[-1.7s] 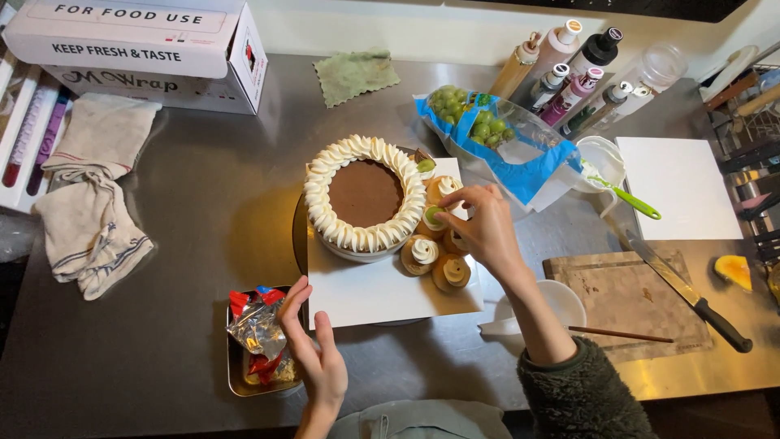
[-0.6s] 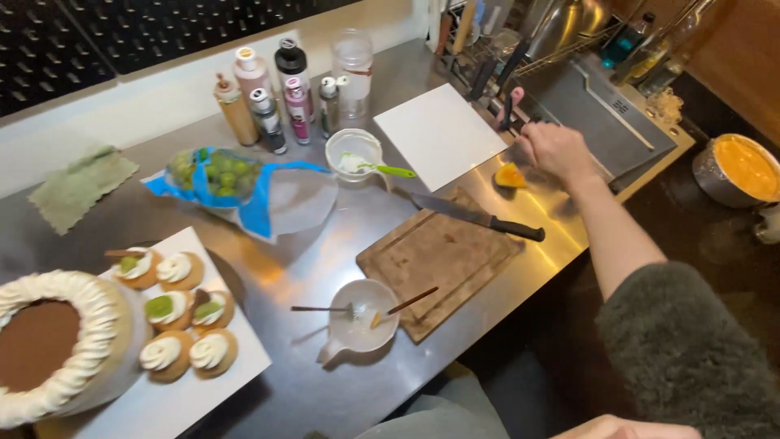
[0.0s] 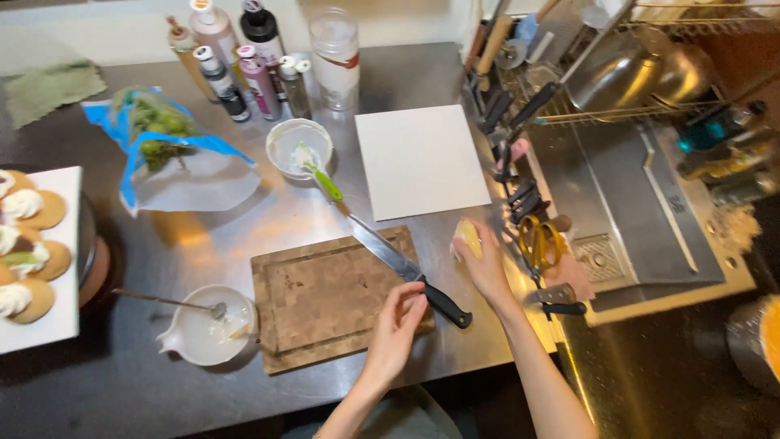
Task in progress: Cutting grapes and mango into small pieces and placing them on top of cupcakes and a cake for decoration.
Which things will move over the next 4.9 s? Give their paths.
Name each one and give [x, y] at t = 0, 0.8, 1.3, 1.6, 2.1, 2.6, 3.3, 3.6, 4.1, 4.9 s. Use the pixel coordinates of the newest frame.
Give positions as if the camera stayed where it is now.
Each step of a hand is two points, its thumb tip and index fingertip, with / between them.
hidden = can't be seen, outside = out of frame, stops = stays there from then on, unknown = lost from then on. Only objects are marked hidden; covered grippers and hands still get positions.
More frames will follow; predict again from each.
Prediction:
large mango piece: [468, 239] [396, 296] [411, 316] [424, 314] [404, 312] [365, 325] [350, 317] [360, 318] [377, 295] [380, 301]
clear plastic wrap: [466, 241] [389, 307] [402, 321] [415, 320] [395, 316] [363, 324] [347, 309] [362, 308] [376, 293] [386, 339]
left hand: [424, 303]/[427, 290] [370, 320]/[368, 318] [405, 334]/[396, 330] [403, 329]/[393, 324] [396, 328]/[389, 329] [366, 300]/[360, 305] [329, 258]/[347, 275] [342, 266]/[346, 273] [393, 318]/[378, 282] [382, 361]/[375, 347]
right hand: [459, 246]/[462, 222] [392, 291]/[390, 263] [414, 300]/[398, 279] [434, 294]/[410, 279] [406, 299]/[402, 278] [361, 324]/[358, 292] [351, 309]/[346, 284] [366, 301]/[362, 301] [390, 275]/[393, 277] [393, 332]/[408, 306]

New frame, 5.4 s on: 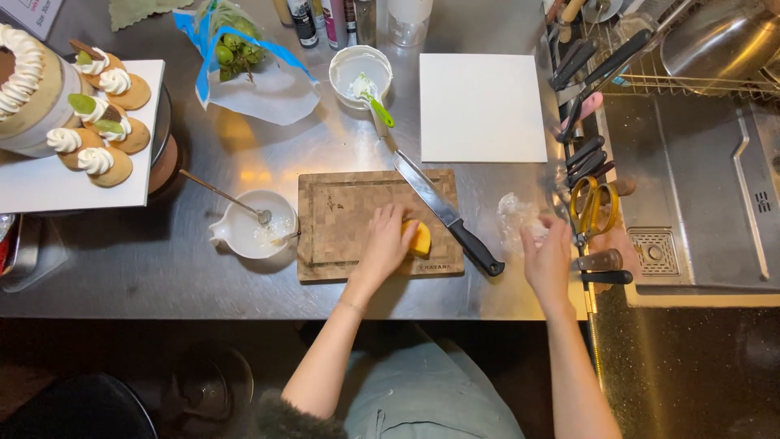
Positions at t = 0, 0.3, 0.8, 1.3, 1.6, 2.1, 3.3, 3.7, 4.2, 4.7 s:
black-handled kitchen knife: [447, 215] [447, 215] [434, 229] [414, 255] [413, 253] [411, 245] [394, 264] [381, 246] [420, 232] [438, 231]
large mango piece: [418, 239] [412, 241] [397, 229] [394, 223] [393, 221] [398, 226] stops
clear plastic wrap: [518, 222] [492, 255] stops
mango wedge: hidden hidden hidden hidden hidden [393, 225] [379, 231] [379, 232] [370, 235] [378, 230]
left hand: [418, 229]/[410, 219] [419, 245]/[406, 231] [392, 226]/[385, 227] [391, 223]/[389, 224] [390, 223]/[389, 224] [389, 220]/[385, 223] [373, 232]/[370, 229] [371, 230]/[365, 228] [381, 244]/[361, 210] [366, 222]/[383, 226]
right hand: [514, 239]/[532, 226] [481, 245]/[490, 229] [446, 269]/[448, 273] [432, 296]/[441, 309] [428, 292]/[439, 303] [426, 275]/[436, 290] [413, 304]/[427, 315] [394, 277]/[407, 281] [429, 271]/[423, 288] [448, 274]/[434, 294]

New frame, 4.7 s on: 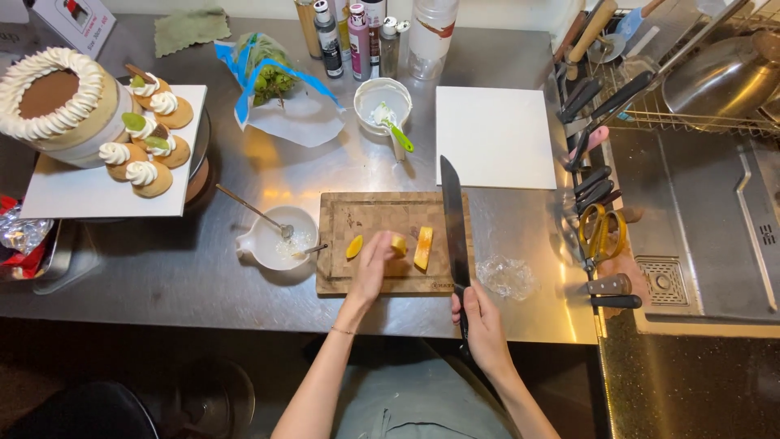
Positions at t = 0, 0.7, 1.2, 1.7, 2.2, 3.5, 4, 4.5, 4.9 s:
black-handled kitchen knife: [457, 248] [386, 266] [388, 262] [378, 263] [371, 270] [398, 260] [405, 267] [441, 231] [446, 263]
mango wedge: [399, 245] [412, 250] [420, 253] [415, 251] [419, 257] [432, 275] [425, 303] [380, 259] [411, 244]
mango peel strip: hidden hidden hidden hidden [422, 278] [443, 283] [445, 313] [453, 238] [453, 238]
left hand: [389, 237]/[404, 241] [378, 221]/[388, 243] [390, 216]/[392, 240] [403, 202]/[402, 234] [421, 211]/[411, 249] [435, 274]/[451, 247] [430, 292]/[451, 278] [388, 264]/[381, 246] [416, 253]/[410, 236]
right hand: [466, 289]/[452, 308] [426, 309]/[429, 267] [433, 304]/[441, 259] [437, 303]/[434, 259] [441, 305]/[434, 260] [464, 304]/[460, 260] [464, 305]/[453, 288] [460, 265]/[458, 297] [466, 294]/[458, 323]

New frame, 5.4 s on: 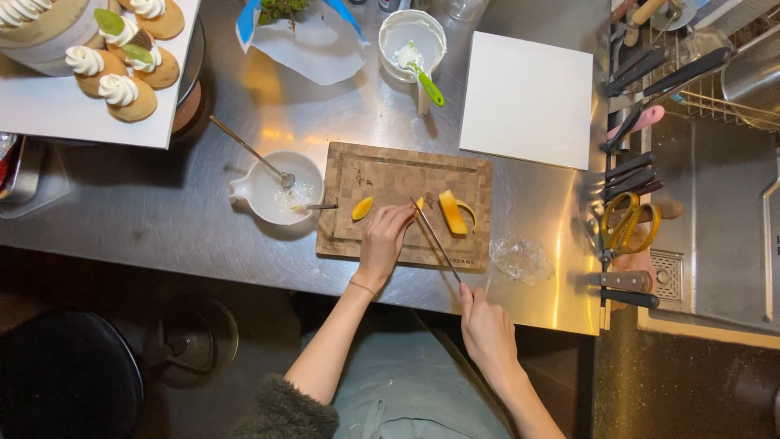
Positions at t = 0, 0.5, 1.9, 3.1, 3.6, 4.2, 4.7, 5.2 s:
black-handled kitchen knife: [441, 250] [443, 247] [439, 252] [444, 269] [373, 249] [383, 241] [377, 231] [402, 212]
small mango end piece: [362, 209] [362, 209] [362, 209] [403, 233] [411, 242] [423, 246] [417, 251] [389, 218]
left hand: [411, 223]/[415, 208] [406, 223]/[415, 206] [404, 223]/[408, 210] [402, 213]/[426, 205] [364, 201]/[421, 215] [385, 218]/[425, 223] [361, 237]/[405, 229] [373, 230]/[371, 225]
right hand: [463, 288]/[468, 315] [468, 285]/[473, 312] [462, 291]/[467, 314] [453, 293]/[440, 254] [428, 298]/[416, 258] [437, 287]/[433, 246] [423, 279]/[422, 249] [428, 247]/[417, 254]

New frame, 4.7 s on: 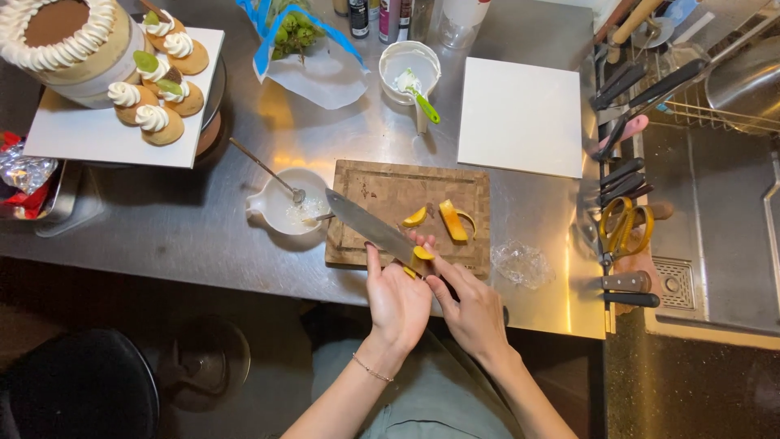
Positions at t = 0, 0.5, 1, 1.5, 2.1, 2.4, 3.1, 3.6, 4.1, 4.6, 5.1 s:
black-handled kitchen knife: [385, 237] [409, 222] [422, 263] [418, 260] [550, 282] [547, 254] [495, 189] outside outside outside [500, 429]
clear plastic wrap: [522, 265] [522, 265] [522, 265] [522, 265] [522, 265] [522, 278] [411, 263] outside outside hidden hidden
small mango end piece: [423, 254] [397, 228] [399, 225] [401, 230] stops
mango peel strip: [469, 221] [469, 221] [469, 221] [469, 221] [469, 221] [469, 221] [479, 214] outside outside hidden hidden
left hand: [370, 242]/[411, 234] [382, 239]/[380, 235] [396, 236]/[395, 227] [398, 239]/[397, 230] [436, 242]/[452, 238] [515, 251]/[531, 248] [404, 230]/[423, 239] outside outside outside [429, 314]/[431, 299]
right hand: [430, 279]/[428, 252] [434, 253]/[425, 261] [451, 293]/[450, 314] [444, 291]/[441, 314] [532, 282]/[545, 280] [509, 289]/[517, 290] [478, 223]/[486, 226] outside outside outside outside

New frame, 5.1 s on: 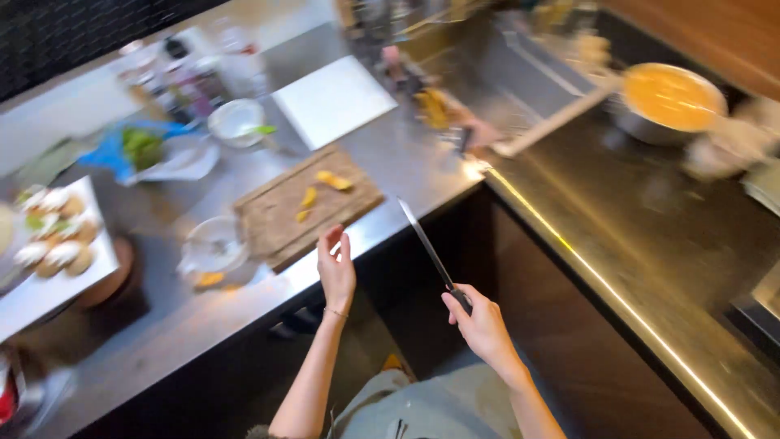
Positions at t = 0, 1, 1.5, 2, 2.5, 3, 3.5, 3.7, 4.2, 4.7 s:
black-handled kitchen knife: [434, 259] [371, 178] [356, 150] [316, 169] [316, 180] [314, 171] [309, 168] [309, 161] [305, 145] [347, 159]
large mango piece: [334, 182] [334, 182] [331, 186] [318, 161] [324, 157] [325, 146] [329, 141] [338, 144] [341, 153] [324, 189]
mango wedge: [308, 198] [302, 198] [295, 188] [287, 176] stops
left hand: [345, 238]/[342, 230] [316, 189]/[289, 172] [354, 191]/[314, 177] [299, 153]/[308, 152] [300, 150]/[305, 149] [296, 136]/[311, 136] [270, 144]/[318, 133] [273, 139]/[326, 130] [289, 147]/[330, 125] [334, 192]/[322, 183]
right hand: [448, 297]/[446, 293] [394, 188]/[395, 192] [374, 170]/[365, 172] [364, 158]/[345, 148] [362, 163]/[338, 149] [367, 154]/[346, 146] [365, 146]/[341, 140] [366, 139]/[341, 138] [365, 134]/[341, 137] [386, 158]/[377, 166]

